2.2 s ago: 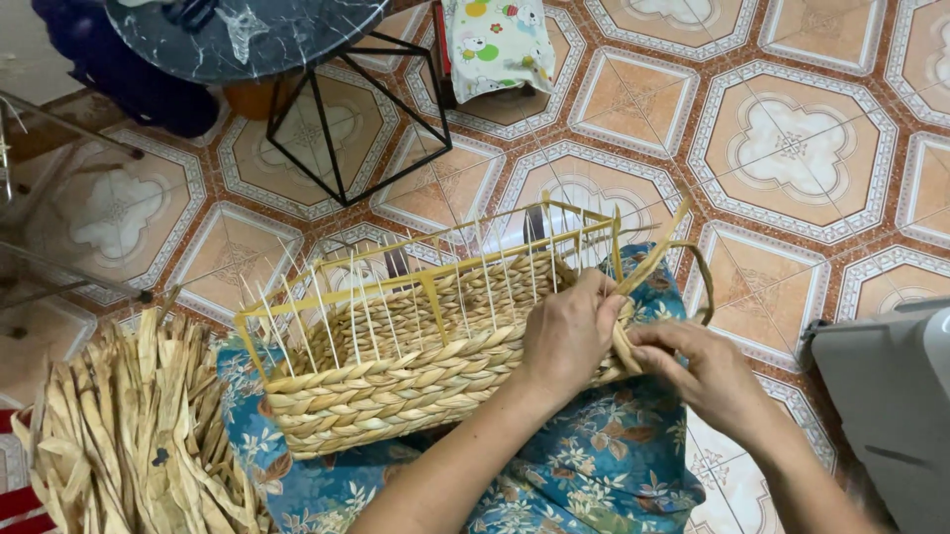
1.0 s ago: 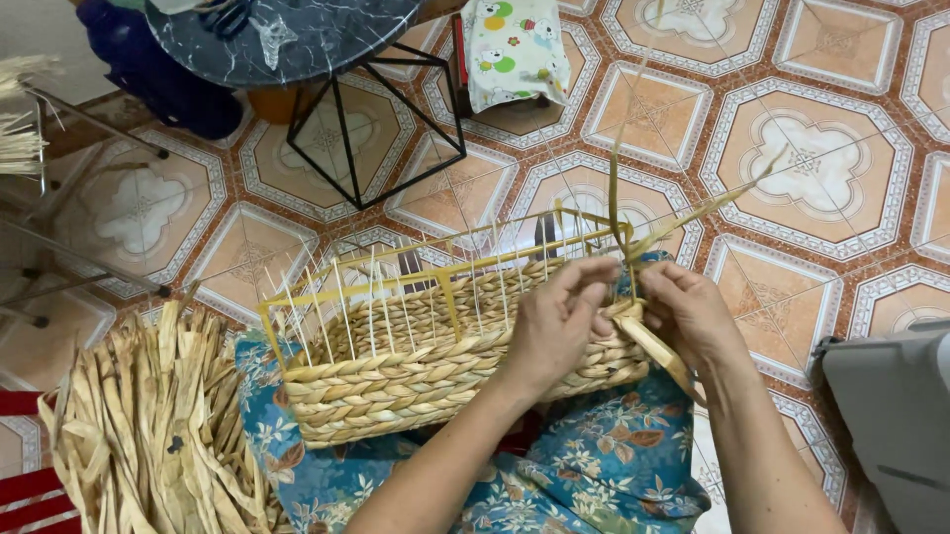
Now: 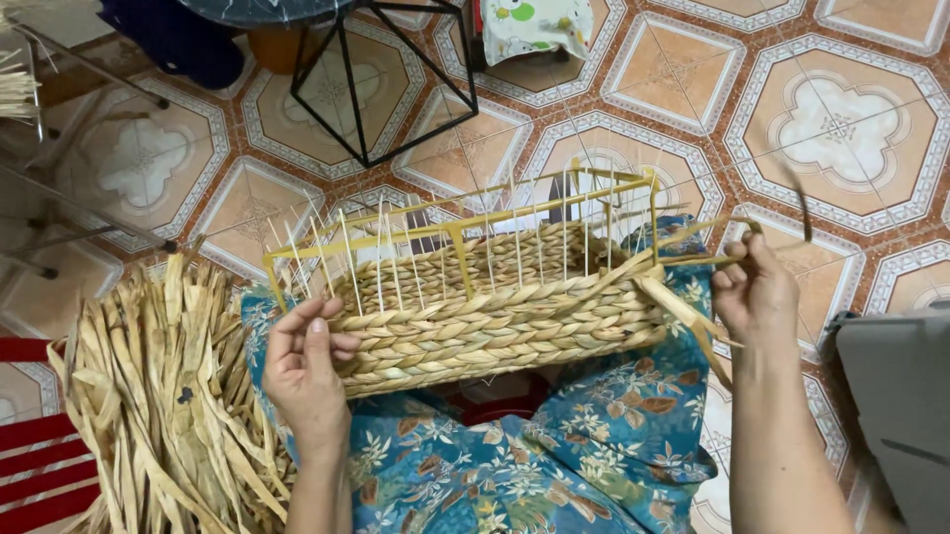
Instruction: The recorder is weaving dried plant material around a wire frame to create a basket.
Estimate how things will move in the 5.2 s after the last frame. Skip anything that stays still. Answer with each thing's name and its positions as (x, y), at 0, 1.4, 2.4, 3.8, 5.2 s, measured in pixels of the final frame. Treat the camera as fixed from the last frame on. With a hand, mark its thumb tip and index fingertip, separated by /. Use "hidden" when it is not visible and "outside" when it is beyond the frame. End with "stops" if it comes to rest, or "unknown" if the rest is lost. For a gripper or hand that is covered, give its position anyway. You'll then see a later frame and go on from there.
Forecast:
woven basket with yellow wire frame: (475, 294) (468, 298) (500, 346) (451, 424) (481, 401)
left hand: (321, 321)/(320, 304) (671, 271)/(655, 253) (277, 422)/(269, 391) (359, 444)/(355, 439) (408, 453)/(418, 436)
right hand: (757, 238)/(749, 238) (667, 267)/(655, 252) (659, 348)/(652, 303) (401, 529)/(375, 504) (485, 426)/(463, 381)

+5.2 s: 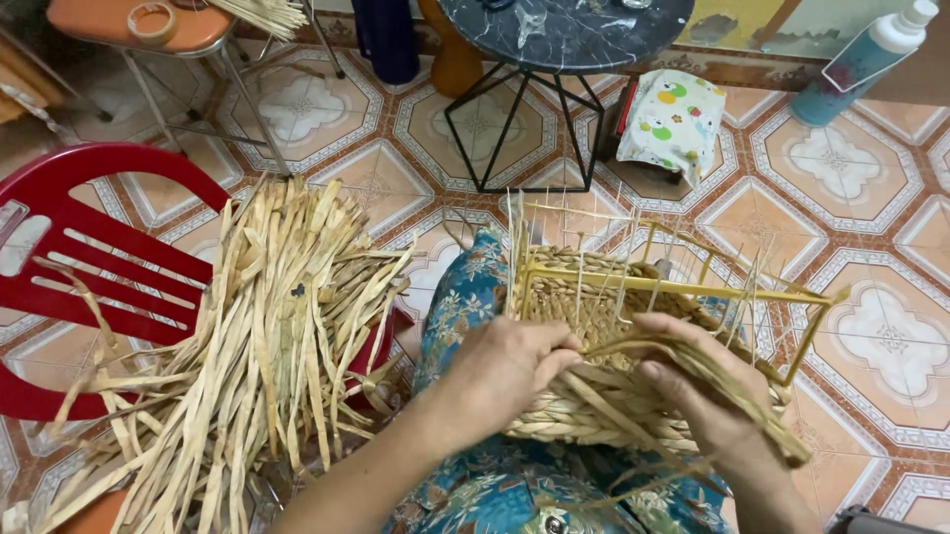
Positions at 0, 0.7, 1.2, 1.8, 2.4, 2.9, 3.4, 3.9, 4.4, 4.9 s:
left hand: (576, 365)/(578, 360) (571, 346)/(567, 349) (591, 357)/(597, 355) (581, 356)/(575, 305) (592, 346)/(582, 301) (609, 378)/(607, 368) (577, 345)/(583, 343) (601, 357)/(616, 352) (601, 343)/(602, 329) (375, 321)/(362, 313)
right hand: (645, 370)/(641, 330) (647, 406)/(619, 384) (659, 385)/(671, 361) (729, 446)/(739, 413) (599, 421)/(612, 365) (621, 396)/(624, 368) (622, 369)/(618, 341) (659, 388)/(671, 358) (650, 420)/(671, 393) (698, 435)/(699, 424)

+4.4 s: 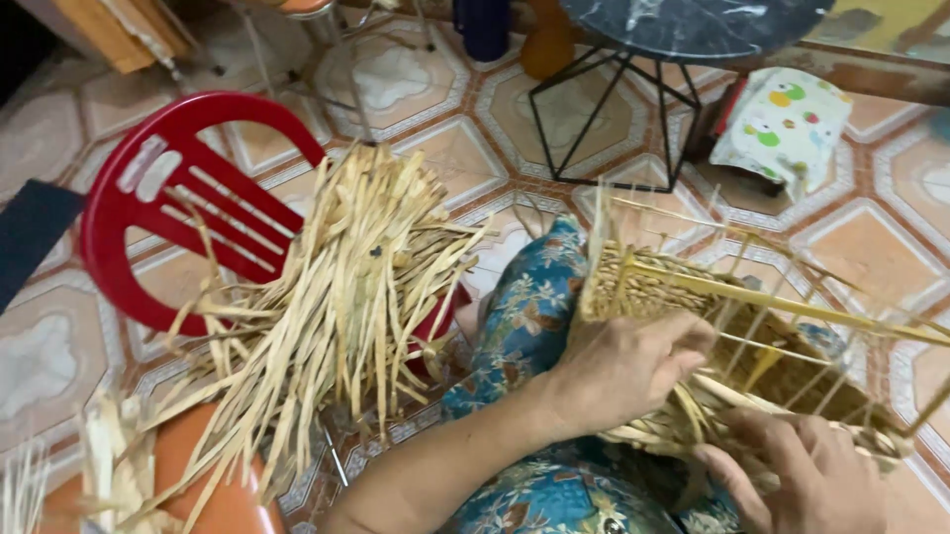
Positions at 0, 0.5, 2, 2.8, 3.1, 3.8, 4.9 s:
woven basket with yellow wire frame: (742, 363) (732, 356) (737, 346) (761, 358) (760, 351) (753, 355) (762, 354)
dried plant strand: hidden hidden (641, 466) (725, 380) (791, 406) (808, 413) (827, 402)
left hand: (683, 356)/(686, 342) (438, 297)/(426, 288) (505, 489)/(518, 477) (700, 374)/(707, 354) (677, 389)/(681, 379) (698, 358)/(700, 345) (704, 387)/(726, 370)
right hand: (720, 445)/(749, 421) (761, 470)/(762, 459) (848, 414)/(792, 411) (739, 415)/(744, 400) (717, 392)/(727, 361) (702, 449)/(737, 433) (775, 384)/(788, 367)

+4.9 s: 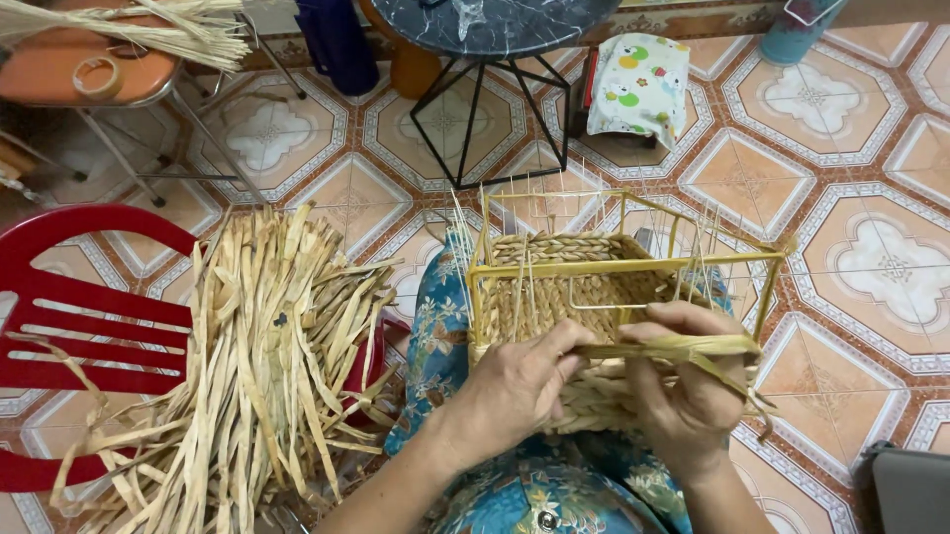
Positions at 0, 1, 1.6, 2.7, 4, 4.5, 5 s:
dried plant strand: (668, 347) (665, 371) (664, 361) (688, 338) (651, 327) (641, 340) (642, 336)
left hand: (576, 364)/(587, 344) (599, 348)/(609, 340) (589, 335)/(580, 309) (605, 354)/(594, 349) (529, 342)/(525, 324) (512, 338)/(507, 327) (485, 340)/(485, 331)
right hand: (625, 344)/(626, 327) (701, 390)/(710, 369) (652, 418)/(666, 386) (646, 358)/(638, 342) (679, 343)/(667, 313) (685, 352)/(667, 348) (736, 386)/(717, 382)

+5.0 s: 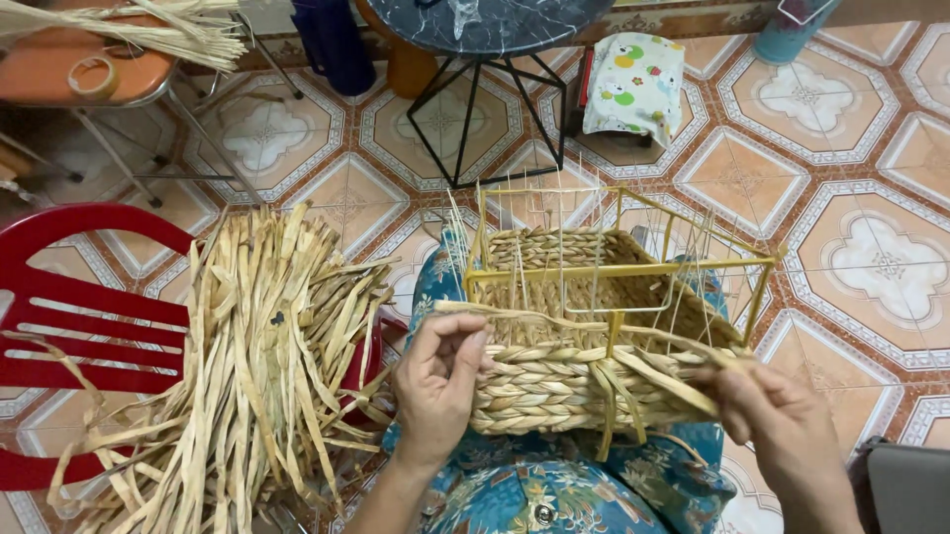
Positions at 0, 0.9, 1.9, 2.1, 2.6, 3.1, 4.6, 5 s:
dried plant strand: (638, 332) (734, 377) (692, 336) (680, 350) (719, 367) (750, 392) hidden hidden
left hand: (481, 338)/(481, 329) (503, 411)/(487, 341) (627, 360)/(629, 336) (622, 367)/(624, 349) (619, 374)/(626, 358) (630, 369)/(630, 349) (305, 364)/(279, 356) (279, 362)/(290, 361)
right hand: (732, 381)/(714, 377) (839, 419)/(800, 415) (690, 397)/(685, 350) (667, 355)/(658, 329) (677, 369)/(681, 358) (717, 408)/(695, 381) (743, 358)/(726, 342) (687, 387)/(666, 373)

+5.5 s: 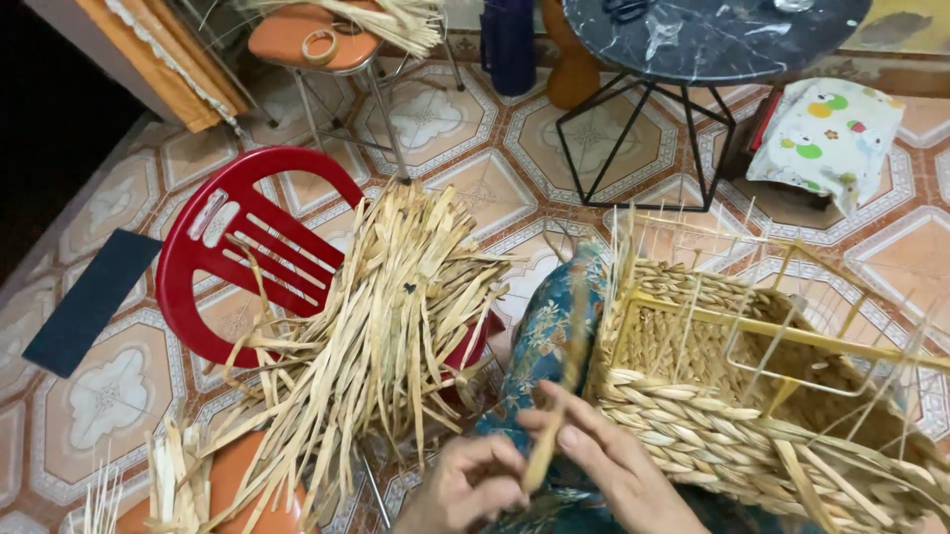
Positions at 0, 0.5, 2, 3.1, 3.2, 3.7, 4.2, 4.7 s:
woven basket with yellow wire frame: (757, 378) (757, 378) (705, 356) (711, 361) (707, 357) stops
dried plant strand: (555, 415) (644, 449) (832, 444) outside outside outside (911, 508) (898, 474)
left hand: (500, 467)/(504, 460) (553, 521)/(558, 520) (803, 460)/(809, 445) (815, 438)/(814, 424) (806, 438)/(815, 423) (803, 447)/(837, 431) (834, 438)/(825, 429) (853, 438)/(861, 414)
right hand: (567, 438)/(545, 387) (709, 393)/(673, 349) (792, 442)/(801, 407) (887, 514)/(900, 473) (881, 481)/(892, 422) (869, 449)/(876, 418) outside/(909, 499) (893, 496)/(906, 472)

